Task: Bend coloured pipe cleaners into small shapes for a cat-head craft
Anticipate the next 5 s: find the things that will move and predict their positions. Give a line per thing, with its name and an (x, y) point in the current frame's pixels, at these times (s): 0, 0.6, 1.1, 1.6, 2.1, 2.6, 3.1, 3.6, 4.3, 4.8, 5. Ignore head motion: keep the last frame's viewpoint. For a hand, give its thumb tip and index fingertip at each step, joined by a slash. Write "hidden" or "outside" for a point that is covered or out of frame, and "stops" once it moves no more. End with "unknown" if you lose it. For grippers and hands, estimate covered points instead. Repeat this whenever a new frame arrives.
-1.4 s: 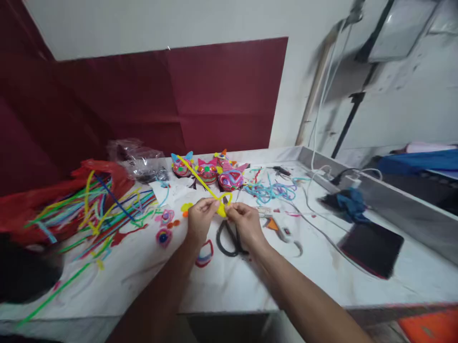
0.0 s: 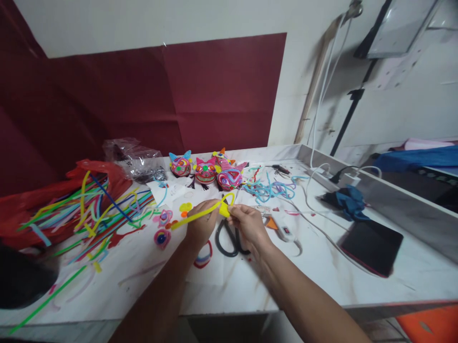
left hand: (216, 205)/(221, 204) (221, 201)/(222, 206) (221, 201)/(221, 207) (221, 203)/(221, 209) (222, 203)/(221, 209) (221, 203)/(220, 208) (220, 203)/(220, 207) (224, 204)/(221, 212) stops

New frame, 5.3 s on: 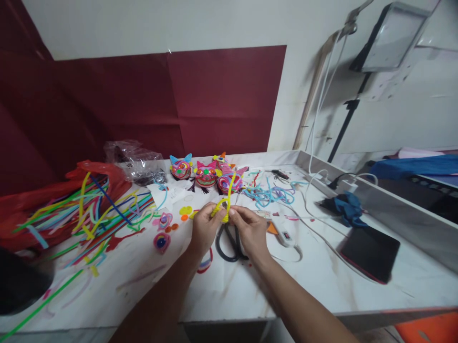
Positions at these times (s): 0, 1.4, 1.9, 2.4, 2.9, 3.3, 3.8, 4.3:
left hand: (226, 209)/(224, 215) (231, 213)/(221, 214) (224, 208)/(221, 203) (223, 207)/(220, 205) (225, 210)/(220, 206) (224, 209)/(222, 208) (222, 214)/(226, 214) (225, 209)/(223, 206)
right hand: (229, 209)/(228, 209) (229, 213)/(223, 216) (230, 210)/(228, 216) stops

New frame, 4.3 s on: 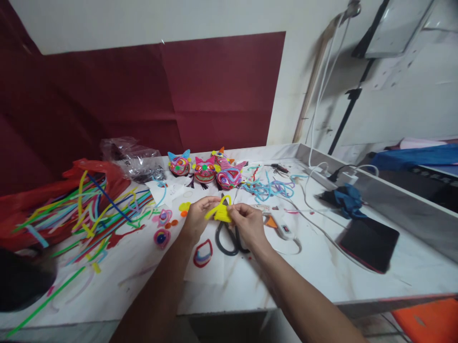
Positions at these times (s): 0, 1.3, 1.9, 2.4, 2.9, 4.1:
right hand: (228, 205)/(227, 213) (224, 207)/(225, 218) (226, 204)/(227, 208) (227, 205)/(231, 213) (228, 202)/(231, 205) (227, 206)/(226, 203)

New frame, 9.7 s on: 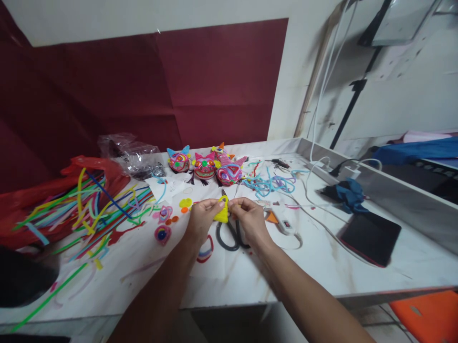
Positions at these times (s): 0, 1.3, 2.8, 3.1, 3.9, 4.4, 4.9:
left hand: (230, 204)/(227, 204) (226, 201)/(226, 201) (227, 202)/(215, 195) (227, 203)/(217, 195) (227, 202)/(222, 201) (221, 202)/(223, 203) (219, 206)/(220, 213)

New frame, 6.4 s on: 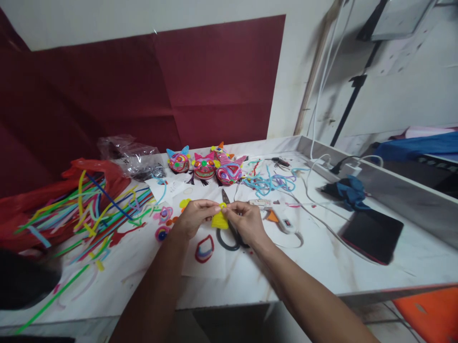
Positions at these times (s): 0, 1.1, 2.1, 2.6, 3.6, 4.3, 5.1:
yellow pipe cleaner wound into a triangle: (220, 217) (221, 216) (221, 210) (218, 193) (197, 209) (198, 207) (224, 203)
small yellow pipe cleaner triangle: hidden hidden hidden hidden (202, 211) (199, 212) (224, 211)
left hand: (224, 209)/(220, 210) (224, 207)/(221, 206) (222, 201)/(219, 203) (216, 199)/(216, 205) (196, 208)/(194, 208) (194, 215)/(195, 205) (224, 209)/(217, 202)
right hand: (220, 207)/(222, 211) (224, 204)/(225, 209) (220, 208)/(227, 213) (235, 193)/(235, 196) unknown

